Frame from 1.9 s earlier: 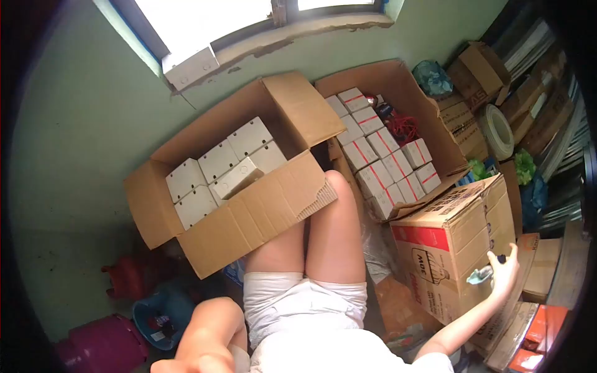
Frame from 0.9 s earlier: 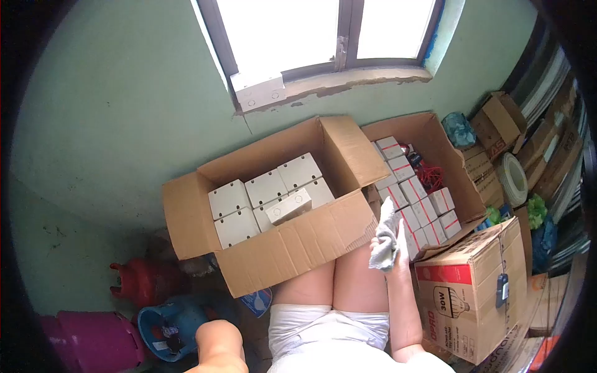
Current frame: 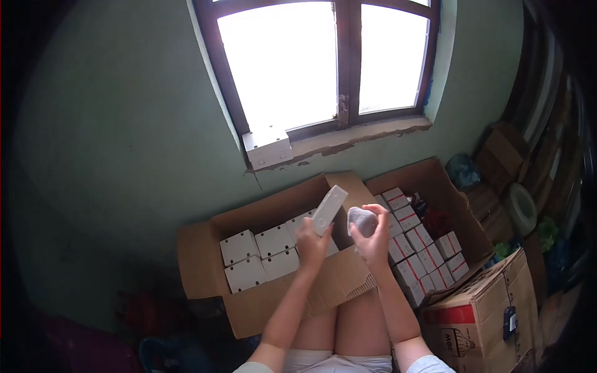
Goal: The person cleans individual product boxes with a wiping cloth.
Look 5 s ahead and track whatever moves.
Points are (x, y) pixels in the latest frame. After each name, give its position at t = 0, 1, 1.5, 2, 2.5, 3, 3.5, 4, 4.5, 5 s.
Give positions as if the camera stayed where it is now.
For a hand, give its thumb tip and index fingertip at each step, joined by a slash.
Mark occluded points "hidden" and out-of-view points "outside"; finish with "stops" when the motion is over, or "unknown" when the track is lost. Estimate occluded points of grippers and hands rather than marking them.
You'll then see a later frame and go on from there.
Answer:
grey wiping cloth: (362, 220) (337, 239) (350, 214) (349, 208) (341, 222) (330, 228) (326, 244) (321, 241) (328, 226) (330, 226)
white square plastic junction box: (328, 210) (353, 216) (346, 217) (341, 217) (339, 215) stops
left hand: (331, 230)/(317, 225) (348, 240)/(340, 221) (344, 238)/(334, 220) (342, 237)/(331, 221) (338, 237)/(328, 220) (337, 237)/(326, 223) (337, 238)/(328, 222) (335, 235)/(321, 219) stops
right hand: (352, 228)/(367, 208) (349, 244)/(344, 227) (357, 228)/(353, 213) (351, 220)/(348, 204) (347, 228)/(341, 211) (343, 232)/(337, 216) (340, 246)/(329, 235) (336, 243)/(326, 230) (340, 230)/(333, 216) (341, 230)/(333, 216)

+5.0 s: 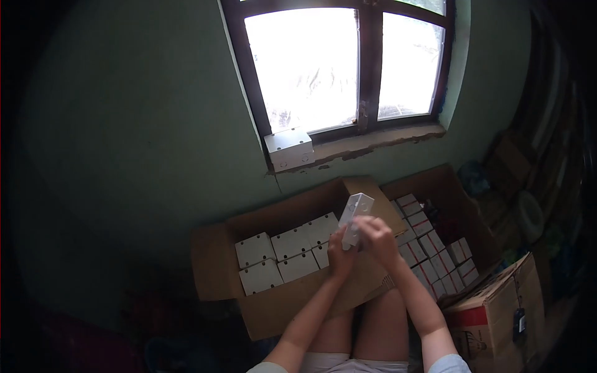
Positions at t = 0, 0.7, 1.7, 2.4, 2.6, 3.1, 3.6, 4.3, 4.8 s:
grey wiping cloth: (354, 228) (384, 210) (374, 251) (354, 253) (340, 266) (367, 249) (341, 258) (359, 251) (377, 242)
white square plastic junction box: (355, 216) (356, 243) (365, 250) (346, 256) (351, 253) (345, 260) (342, 258) (342, 263) (353, 264)
left hand: (356, 239)/(345, 224) (352, 266)/(341, 248) (339, 235)/(345, 259) (316, 243)/(322, 264) (316, 243)/(322, 264) (317, 242)/(324, 264) (311, 243)/(318, 265) (313, 247)/(320, 269) (314, 251)/(327, 274)
right hand: (365, 233)/(358, 219) (384, 215)/(382, 203) (368, 264)/(377, 246) (356, 270)/(362, 246) (350, 277)/(351, 255) (367, 266)/(368, 245) (351, 277)/(350, 251) (365, 269)/(364, 243) (382, 259)/(384, 232)

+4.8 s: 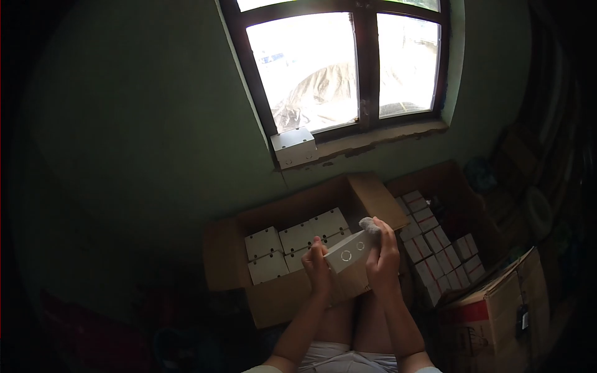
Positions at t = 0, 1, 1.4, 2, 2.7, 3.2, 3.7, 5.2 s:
grey wiping cloth: (369, 228) (344, 244) (362, 245) (328, 257) (352, 251) (340, 246) (335, 257) (348, 256)
right hand: (375, 246)/(376, 219) (353, 261)/(348, 241) (363, 267)/(366, 244) (345, 274)/(335, 255) (363, 270)/(355, 246) (353, 268)/(348, 243) (346, 278)/(340, 256) (359, 275)/(354, 251)

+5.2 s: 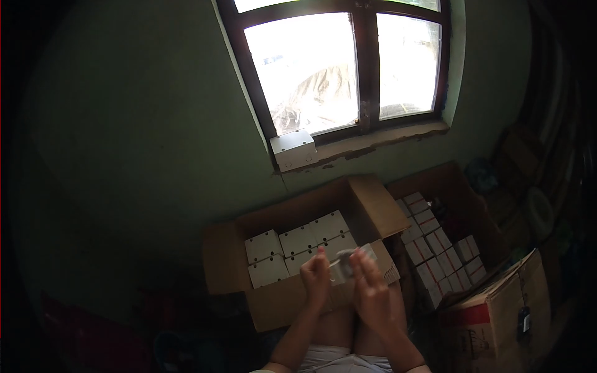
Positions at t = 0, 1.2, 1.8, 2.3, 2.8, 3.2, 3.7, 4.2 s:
grey wiping cloth: (347, 261) (364, 245) (339, 248) (372, 219) (366, 223) (356, 223) (342, 224) (337, 242)
white square plastic junction box: (349, 265) (346, 264) (356, 244) (353, 243) (358, 249) (359, 251) (355, 244) (353, 239)
left hand: (318, 250)/(328, 269) (316, 251)/(324, 273) (319, 238)/(325, 262) (322, 224)/(338, 237) (346, 219)/(360, 228) (348, 222)/(360, 228) (342, 220)/(352, 222) (335, 218)/(346, 220)
right hand: (359, 280)/(353, 256) (369, 271)/(366, 245) (360, 267)/(355, 241) (375, 240)/(379, 216) (379, 239)/(375, 222) (360, 235)/(360, 223) (349, 238)/(343, 226) (350, 255)/(338, 244)

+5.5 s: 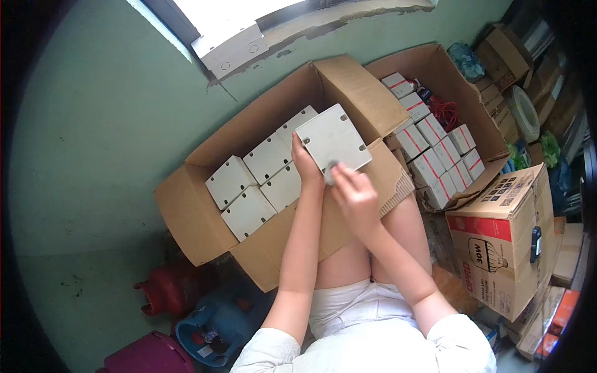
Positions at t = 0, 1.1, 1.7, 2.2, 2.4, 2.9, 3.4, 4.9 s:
grey wiping cloth: (331, 170) (335, 134) (336, 125) (337, 108) (305, 145) (325, 138) (342, 145) (330, 158)
white square plastic junction box: (333, 142) (328, 141) (331, 145) (333, 147) (333, 140) (329, 145) (326, 142) (394, 121)
left hand: (293, 133)/(310, 124) (294, 133)/(312, 122) (291, 134)/(313, 125) (294, 132)/(314, 123) (290, 140)/(310, 131) (303, 136)/(313, 134) (285, 138)/(307, 126) (339, 169)/(330, 154)
right hand: (343, 184)/(342, 165) (340, 156)/(337, 140) (342, 145)/(337, 126) (346, 130)/(342, 104) (330, 155)/(317, 133) (334, 156)/(320, 134) (351, 162)/(347, 140) (404, 153)/(400, 135)

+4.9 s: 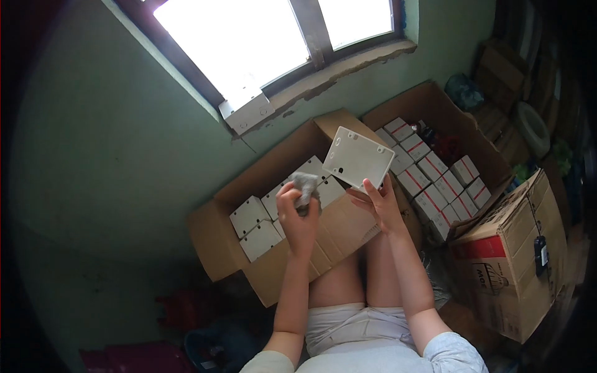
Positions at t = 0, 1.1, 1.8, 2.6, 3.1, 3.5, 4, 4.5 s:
grey wiping cloth: (304, 189) (350, 200) (356, 207) (332, 187) (345, 200) (335, 194) (318, 190) (319, 195)
white square plastic junction box: (359, 159) (344, 182) (342, 192) (341, 190) (342, 191) (337, 210) (337, 206) (341, 205)
left hand: (313, 198)/(303, 186) (359, 203)/(362, 192) (360, 205)/(360, 193) (341, 187)/(336, 185) (350, 201)/(347, 197) (337, 194)/(332, 193) (322, 193)/(316, 195) (328, 194)/(321, 196)
right hand: (365, 182)/(370, 170) (353, 213)/(357, 184) (369, 206)/(358, 186) (369, 191)/(353, 184) (365, 203)/(358, 188) (354, 238)/(357, 197) (348, 240)/(365, 189) (341, 247)/(351, 208)

